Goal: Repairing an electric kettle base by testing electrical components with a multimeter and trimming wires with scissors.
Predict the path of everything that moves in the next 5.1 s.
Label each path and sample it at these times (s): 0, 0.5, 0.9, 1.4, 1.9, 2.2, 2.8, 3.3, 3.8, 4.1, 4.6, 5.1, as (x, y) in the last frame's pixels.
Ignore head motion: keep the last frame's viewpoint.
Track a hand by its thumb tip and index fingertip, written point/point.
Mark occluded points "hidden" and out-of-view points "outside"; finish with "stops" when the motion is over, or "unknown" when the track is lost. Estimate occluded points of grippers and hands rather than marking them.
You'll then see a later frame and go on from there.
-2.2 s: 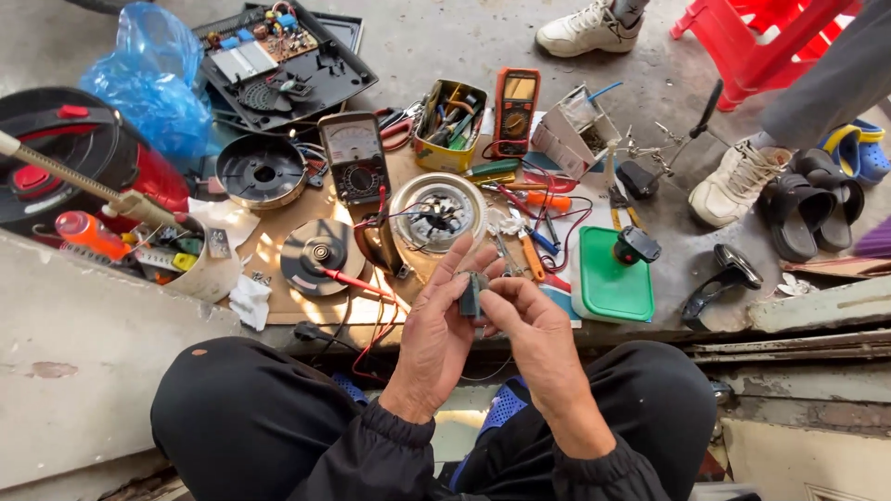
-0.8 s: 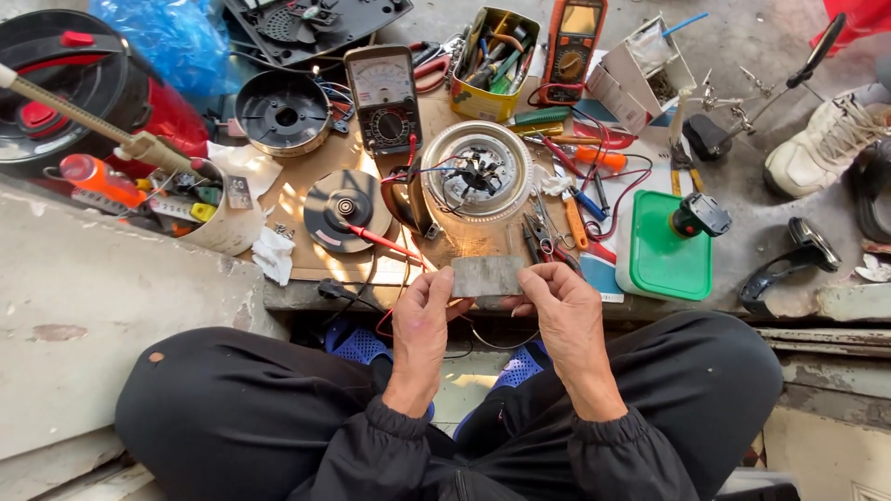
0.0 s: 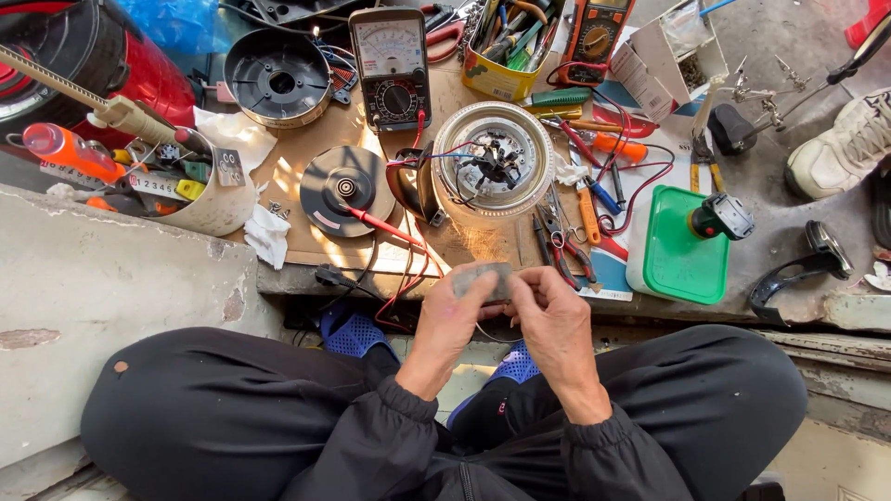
small gray sandpaper piece with blue backing: (483, 283) (493, 293) (500, 300) (479, 280) (504, 290) (505, 293) (510, 296) (510, 278) (535, 281) (522, 283) (523, 304) (607, 285)
black and red drill battery: (721, 217) (721, 217) (721, 217) (721, 217) (721, 217) (721, 217) (721, 217) (721, 217) (721, 217) (692, 211) (762, 195) (743, 230)
left hand: (499, 276)/(494, 263) (508, 292)/(503, 278) (511, 291)/(514, 288) (485, 273)/(483, 270) (514, 283)/(515, 277) (511, 285)/(512, 280) (501, 278)/(516, 289) (501, 276)/(516, 271) (528, 278)/(529, 268) (521, 278)/(516, 269) (520, 299)/(517, 292) (611, 280)/(609, 266)
right hand: (511, 282)/(507, 288) (522, 282)/(515, 280) (523, 281)/(521, 284) (563, 288)/(556, 278) (530, 279)/(522, 289) (534, 277)/(523, 287) (543, 283)/(527, 296) (520, 310)/(521, 295) (737, 246)/(754, 202) (676, 218)/(713, 184) (750, 191)/(789, 187) (667, 195)/(703, 171)

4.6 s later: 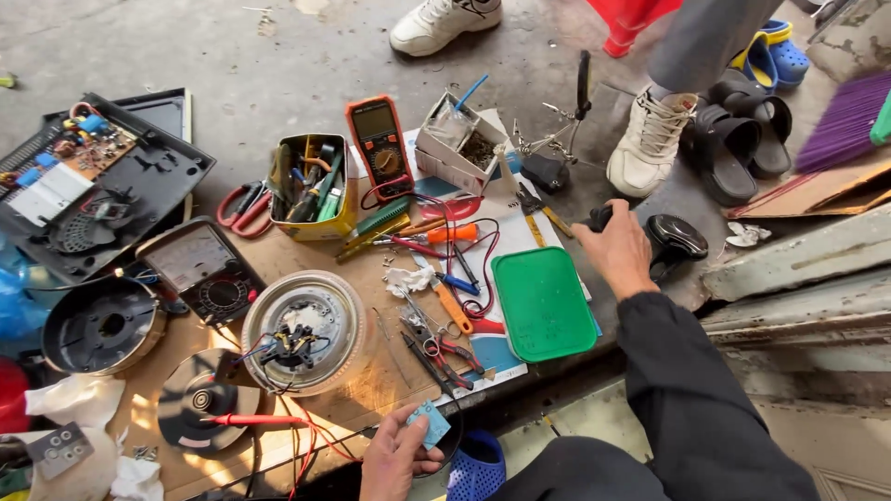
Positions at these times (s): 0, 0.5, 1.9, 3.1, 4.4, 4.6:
small gray sandpaper piece with blue backing: (429, 423) (482, 380) hidden hidden hidden hidden
black and red drill battery: (600, 218) (596, 246) stops
green plastic container lid: (544, 303) (533, 312) (585, 305) (556, 313) (537, 297) (537, 297)
left hand: (421, 422)/(423, 411) (479, 376)/(480, 358) (549, 302)/(547, 300) (335, 485)/(349, 500) (249, 231)/(252, 214) (271, 205)/(259, 186)
right hand: (577, 228)/(608, 210) (504, 267)/(521, 235) (616, 207)/(582, 246) (483, 273)/(502, 285) (327, 207)/(351, 165) (336, 219)/(351, 184)

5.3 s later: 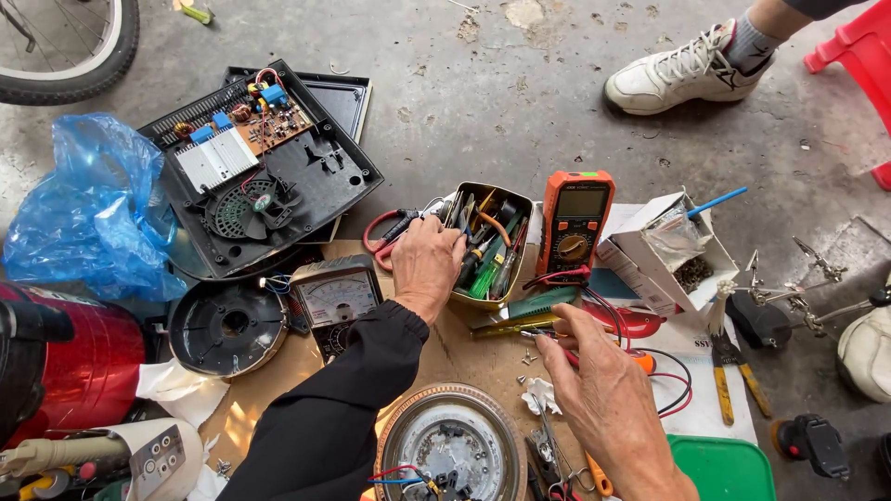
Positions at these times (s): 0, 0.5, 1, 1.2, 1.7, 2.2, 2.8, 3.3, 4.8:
gray sandpaper sheet with brown stains: hidden hidden hidden hidden hidden (498, 257) outside outside outside
left hand: (461, 237)/(450, 246) (453, 256)/(440, 273) (459, 260)/(438, 269) (446, 207)/(415, 260) (444, 209)/(435, 216) (463, 266)/(474, 282) outside outside outside
right hand: (544, 348)/(558, 316) (544, 353)/(559, 317) (546, 355)/(557, 319) (550, 354)/(563, 318) (560, 354)/(571, 317) (598, 341)/(570, 328) outside outside outside

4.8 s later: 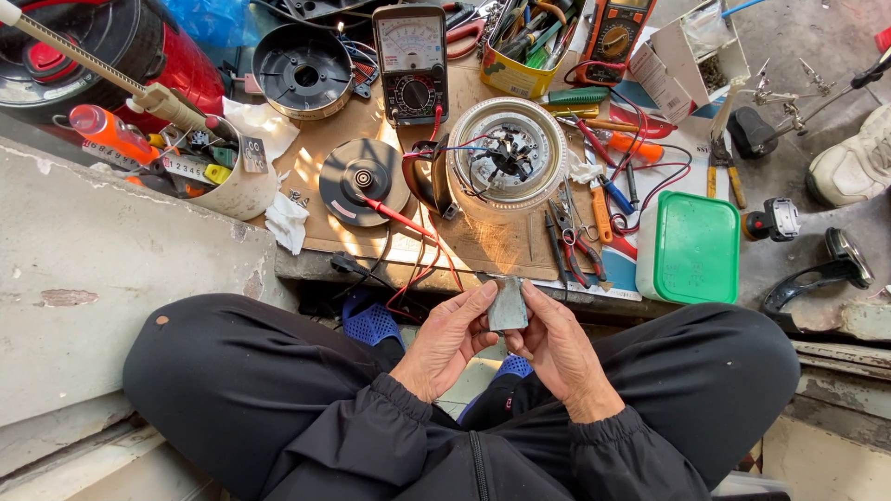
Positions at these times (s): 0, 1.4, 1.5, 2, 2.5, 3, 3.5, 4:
gray sandpaper sheet with brown stains: (508, 305) (518, 300) (521, 299) (517, 290) (520, 287) (514, 279) (495, 272) (464, 278)
left hand: (497, 284)/(506, 294) (505, 301)/(502, 311) (505, 303)/(505, 309) (525, 322)/(513, 305) (507, 310)/(508, 293) (496, 296)/(498, 282) (491, 279)/(493, 278) (494, 275)/(501, 275)
right hand: (527, 286)/(509, 294) (539, 281)/(532, 281) (542, 275)/(534, 283) (547, 274)/(536, 290) (557, 272)/(545, 283) (554, 274)/(548, 278) (537, 282)/(517, 285) (498, 283)/(488, 294)

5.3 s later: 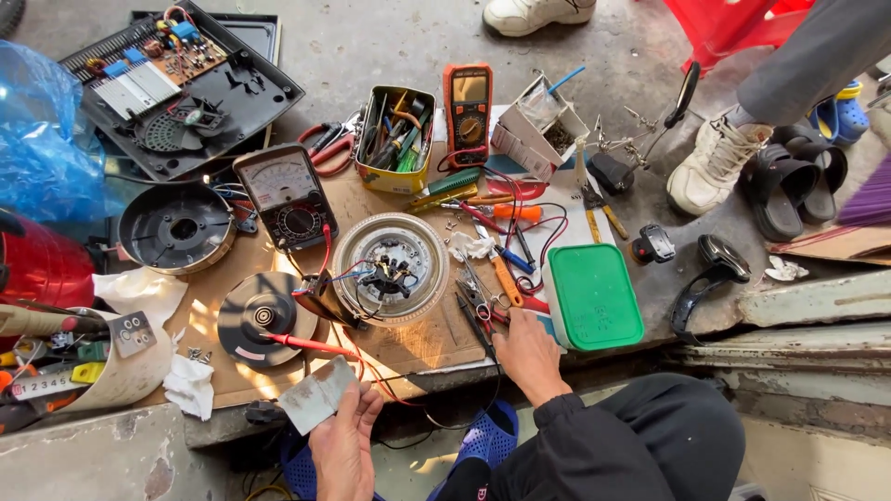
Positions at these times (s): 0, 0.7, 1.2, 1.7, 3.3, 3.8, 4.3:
gray sandpaper sheet with brown stains: (317, 394) (378, 404) (244, 414) (252, 413) hidden hidden (219, 378)
large red-handled scissors: (331, 145) (331, 145) (331, 145) (331, 145) (328, 157) (325, 112) (395, 170)
left hand: (349, 388)/(357, 387) (371, 463)/(379, 462) (247, 426)/(265, 429) (274, 439)/(285, 433) unknown
right hand: (499, 337)/(513, 320) (391, 402)/(387, 399) (243, 400)/(246, 402) (248, 401)/(249, 407) (310, 138)/(318, 130) (321, 89)/(313, 86) (397, 165)/(382, 164)

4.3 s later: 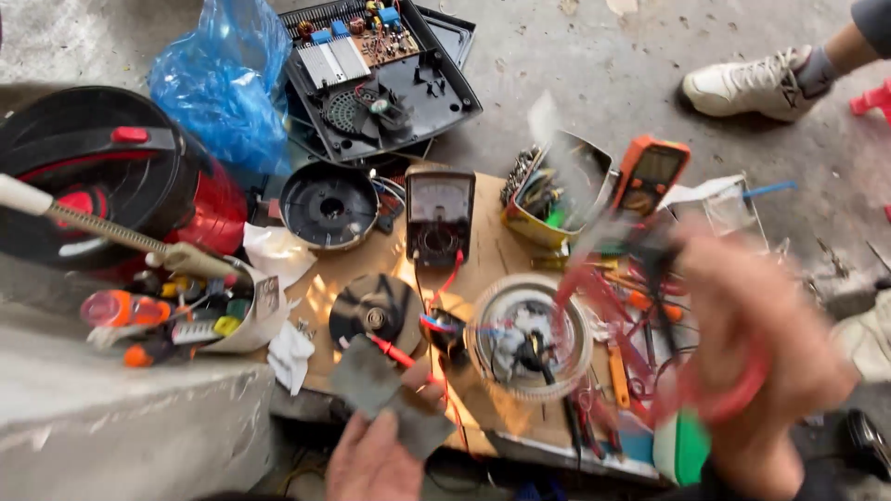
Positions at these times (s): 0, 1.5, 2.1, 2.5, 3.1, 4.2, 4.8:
gray sandpaper sheet with brown stains: (387, 395) (423, 453) (430, 448) (426, 445) (429, 446) (493, 463) (496, 476)
large red-handled scissors: (647, 264) outside outside outside outside (621, 472) (577, 487)
left hand: (403, 427)/(422, 375) (436, 477)/(437, 467) (443, 470)/(438, 465) (435, 465)/(437, 464) (437, 465)/(441, 461) (494, 490)/(487, 477) outside/(493, 484)
right hand: (681, 274)/(669, 268) outside outside outside outside (558, 496)/(569, 490) outside/(536, 499)

